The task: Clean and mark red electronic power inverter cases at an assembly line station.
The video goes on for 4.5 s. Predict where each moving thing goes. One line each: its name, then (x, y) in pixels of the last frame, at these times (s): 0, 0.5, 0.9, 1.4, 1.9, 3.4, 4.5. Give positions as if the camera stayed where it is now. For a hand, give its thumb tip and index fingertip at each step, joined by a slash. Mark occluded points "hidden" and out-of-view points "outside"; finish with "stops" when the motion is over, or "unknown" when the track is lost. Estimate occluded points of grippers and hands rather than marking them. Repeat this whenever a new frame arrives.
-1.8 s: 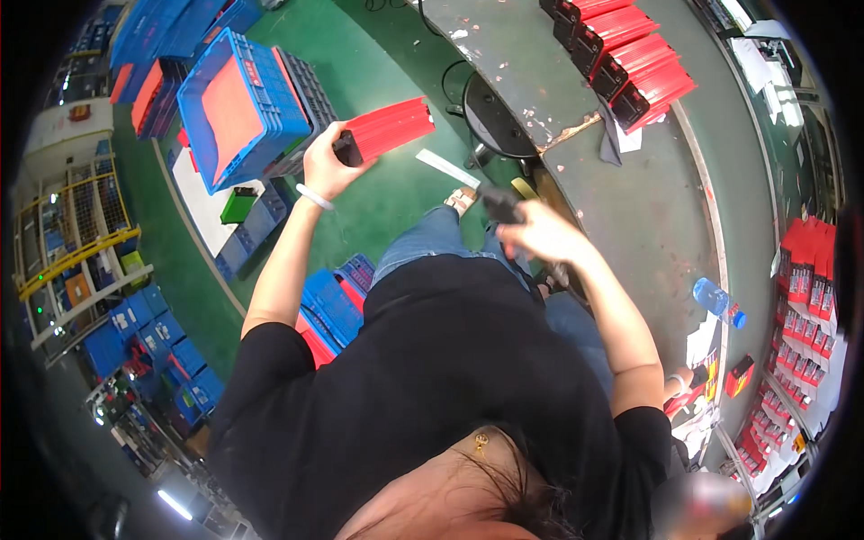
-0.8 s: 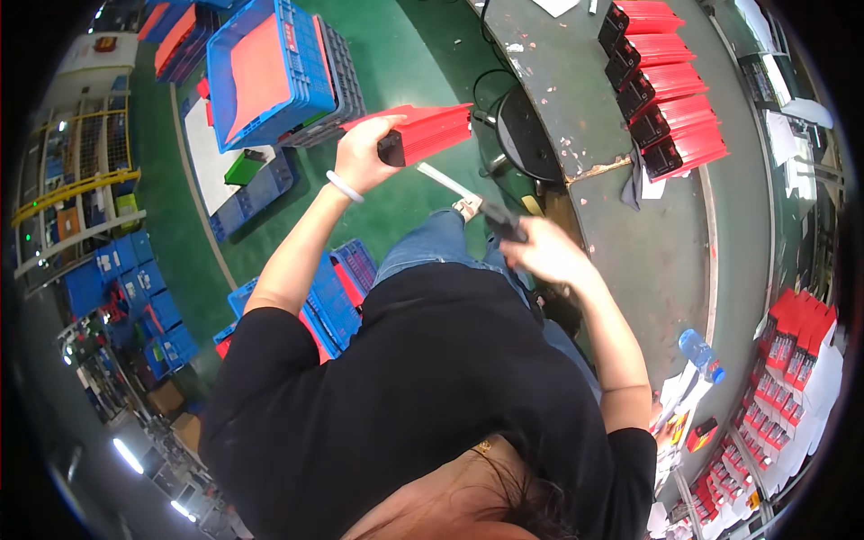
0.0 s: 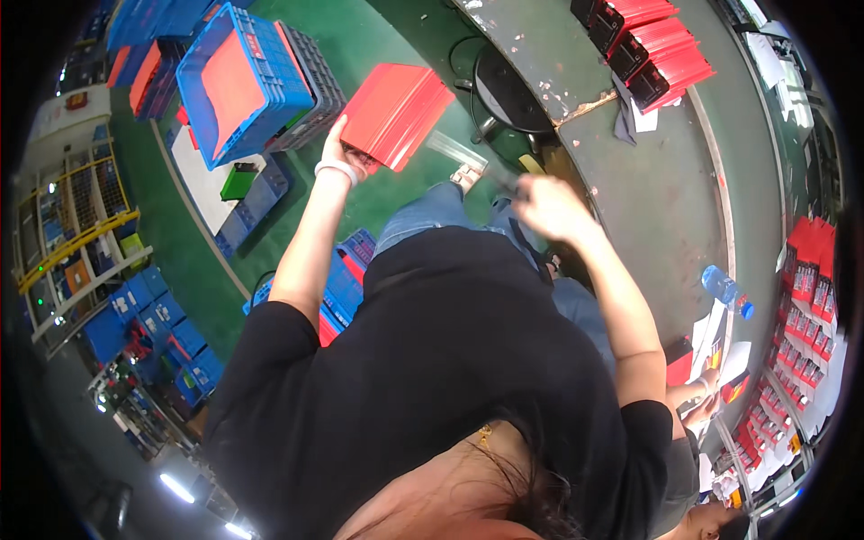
red power inverter case: (396, 115) (398, 111) (426, 96) (483, 75) (501, 49) (574, 95) (563, 99)
black air blow gun: (502, 175) (511, 172) (669, 194) (678, 186) stops
dark wiping cloth: (596, 189) (649, 185) (681, 183) (630, 129) (583, 60) (659, 94) (655, 218)
left hand: (343, 111)/(362, 117) (347, 106)/(365, 112) (364, 100)/(392, 105) (401, 72)/(436, 76) (431, 36)/(458, 47) (547, 136)/(528, 69) (536, 135)/(542, 84)
right hand: (518, 207)/(521, 200) (524, 212)/(526, 207) (663, 182)/(654, 188) (640, 135)/(646, 119) (579, 71)/(583, 64) (654, 99)/(667, 88) (709, 191)/(682, 205)

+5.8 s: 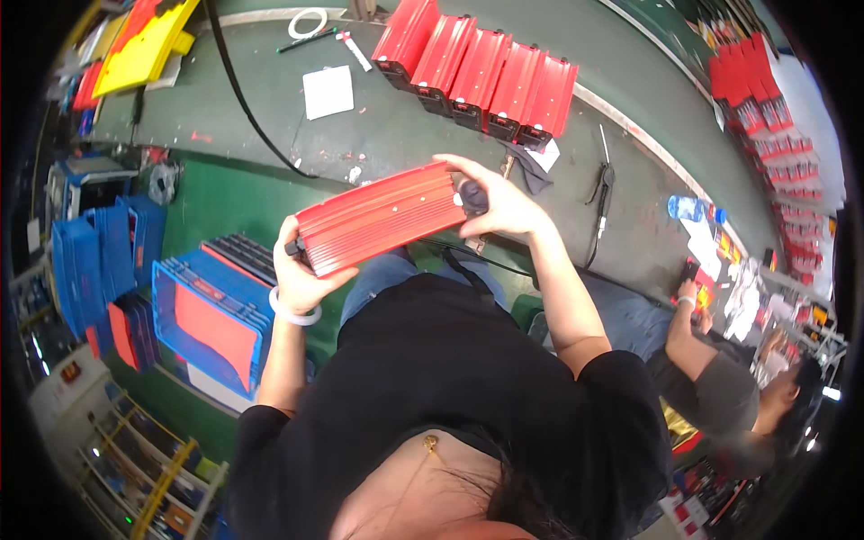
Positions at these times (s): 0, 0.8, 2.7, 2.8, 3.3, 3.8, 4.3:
red power inverter case: (382, 217) (588, 233) (666, 264) stops
red power inverter case: (548, 99) (548, 99) (582, 127) (597, 167) (546, 230) (457, 251) (335, 262)
black air blow gun: (605, 180) (605, 180) hidden hidden (600, 182) (617, 190) (457, 291)
dark wiping cloth: (473, 198) (607, 264) hidden hidden hidden (622, 178) (480, 286)
left hand: (361, 270)/(321, 216) (512, 244)/(520, 173) (537, 196)/(523, 162) (552, 185)/(532, 111) (510, 242)/(499, 197) (427, 270)/(404, 231) (332, 275)/(303, 252)
right hand: (459, 227)/(440, 164) (573, 268)/(601, 225) (597, 124)/(591, 123) (607, 153)/(595, 153) (594, 182)/(608, 186) (601, 195)/(603, 189) (481, 304)/(482, 297)

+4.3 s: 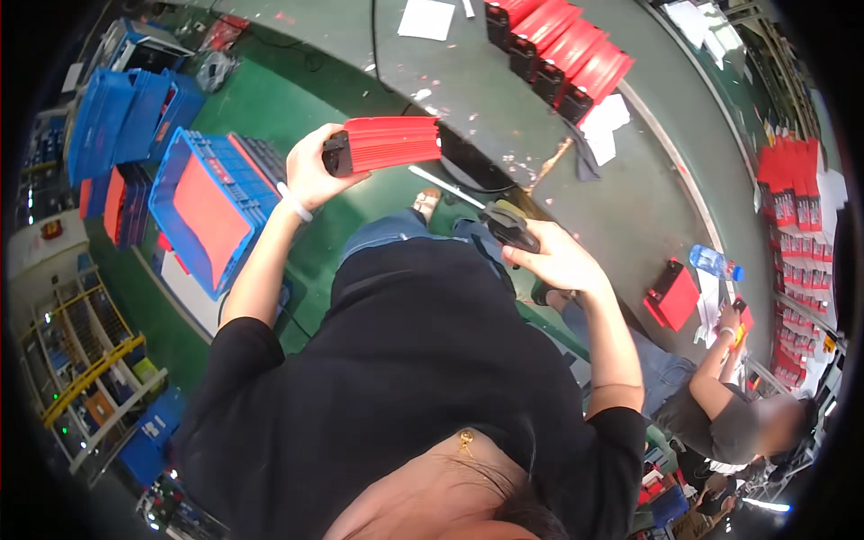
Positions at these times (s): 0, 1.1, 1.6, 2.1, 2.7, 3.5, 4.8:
red power inverter case: (383, 144) (325, 156) (337, 153) (407, 125) (481, 156) (390, 126) (436, 119)
black air blow gun: (497, 216) (419, 208) (416, 213) (626, 237) (642, 202) stops
dark wiping cloth: (514, 231) (452, 218) (447, 219) (638, 220) hidden hidden hidden
white marker with red tip: (468, 8) (468, 8) (468, 8) (468, 8) (468, 8) outside (523, 92)
left hand: (367, 169)/(350, 134) (289, 158)/(307, 160) (301, 153)/(321, 157) (397, 162)/(366, 125) (469, 185)/(441, 146) (390, 164)/(366, 138) (432, 139)/(413, 104)
right hand: (510, 247)/(511, 245) (457, 220)/(465, 212) (452, 223)/(456, 212) (621, 229)/(617, 223) (662, 170)/(664, 181) (465, 9)/(483, 2) (455, 73)/(465, 80)

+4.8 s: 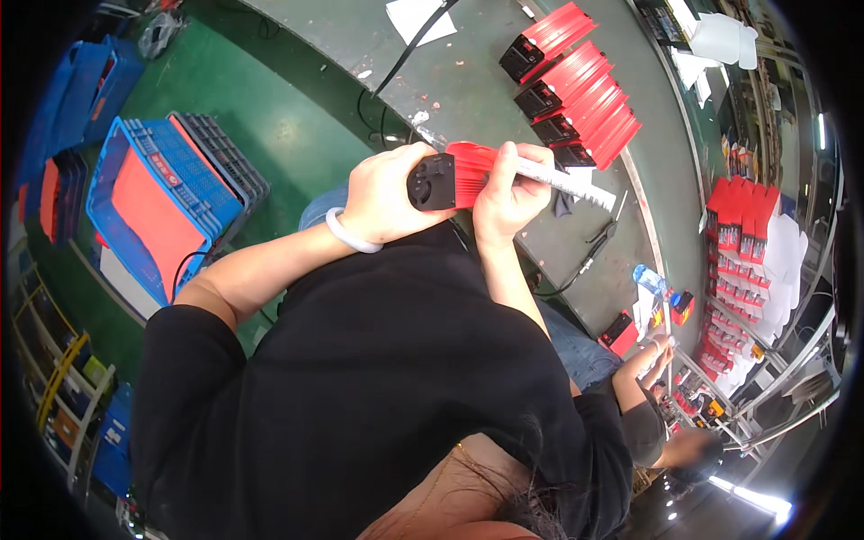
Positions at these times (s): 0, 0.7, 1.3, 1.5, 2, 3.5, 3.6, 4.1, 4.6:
red power inverter case: (456, 177) (458, 176) (457, 177) (453, 177) (453, 179) (461, 188) (465, 195) (466, 211) (466, 205)
dark wiping cloth: hidden hidden hidden hidden hidden (501, 200) (521, 209) (611, 188) (609, 185)
white marker with red tip: (556, 180) (551, 177) (558, 182) (548, 179) (546, 187) (562, 188) (584, 205) (624, 192) (622, 190)
left hand: (454, 204)/(438, 161) (456, 202)/(442, 162) (456, 206)/(442, 164) (455, 206)/(441, 163) (455, 208)/(441, 165) (447, 216)/(437, 173) (441, 221)/(436, 178) (442, 233)/(443, 190) (442, 227)/(441, 185)
right hand: (498, 145)/(505, 154) (499, 140)/(504, 147) (505, 142)/(509, 151) (495, 144)/(501, 151) (493, 145)/(499, 152) (538, 159)/(536, 161) (568, 174)/(563, 173) (611, 170)/(608, 174) (608, 166)/(606, 173)

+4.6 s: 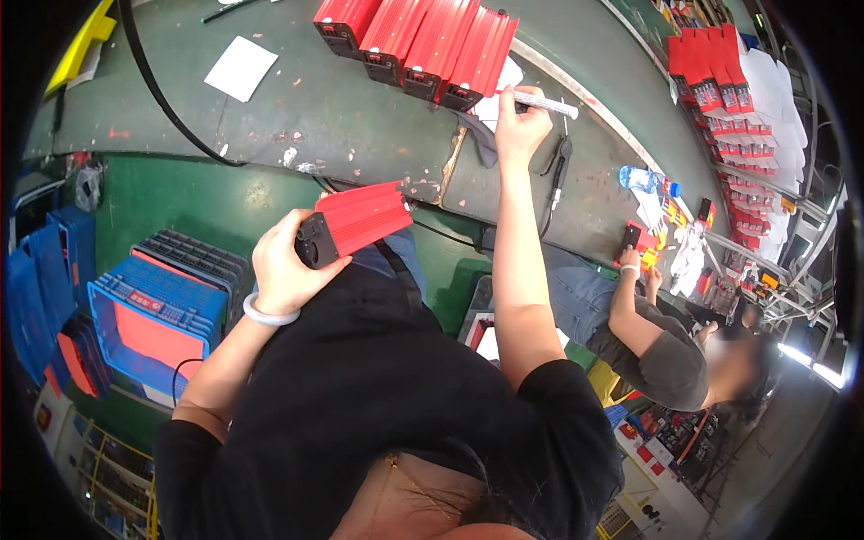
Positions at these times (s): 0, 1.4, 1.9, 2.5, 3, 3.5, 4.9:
red power inverter case: (354, 223) (347, 218) (347, 213) (322, 219) (322, 218) (323, 217) hidden
dark wiping cloth: (521, 105) (519, 116) (491, 93) (454, 64) (450, 66) (447, 66) (456, 67)
white marker with red tip: (540, 103) (534, 118) (494, 125) (476, 60) (469, 58) (464, 60) (476, 59)
left hand: (343, 256)/(316, 220) (338, 251)/(310, 215) (339, 248)/(310, 213) (318, 257)/(284, 227) unknown
right hand: (508, 86)/(512, 94) (505, 96)/(511, 99) (472, 118)/(479, 120) (430, 49)/(438, 52) stops

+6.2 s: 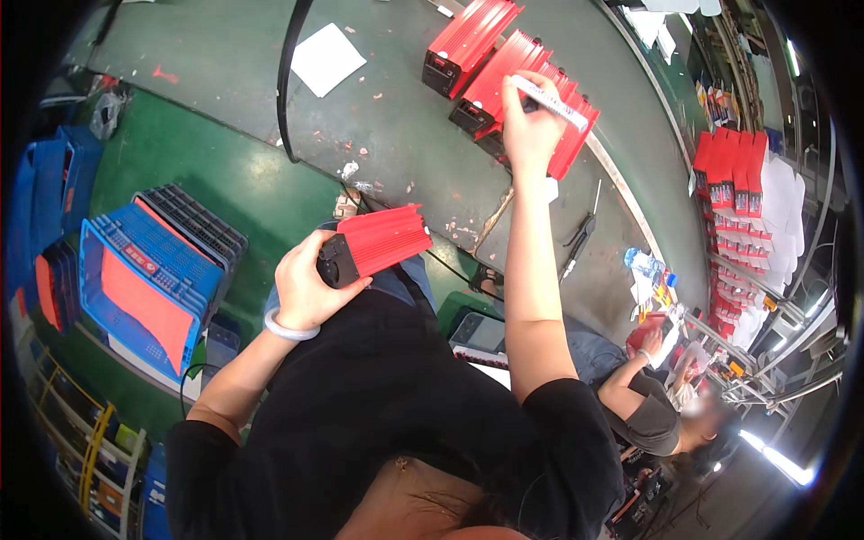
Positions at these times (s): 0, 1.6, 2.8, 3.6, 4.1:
red power inverter case: (375, 244) (369, 243) (368, 243) (368, 240) (395, 258)
dark wiping cloth: (531, 104) (510, 89) (507, 91) (661, 239) hidden
white marker with red tip: (548, 101) (523, 82) (519, 85) (674, 318) (568, 153)
left hand: (363, 277)/(339, 240) (359, 277)/(333, 240) (358, 276)/(332, 238) (357, 272)/(329, 236) (387, 291)/(360, 261)
right hand: (506, 81)/(516, 82) (483, 69)/(496, 72) (484, 69)/(497, 72) (657, 194)/(658, 193) (551, 142)/(555, 147)

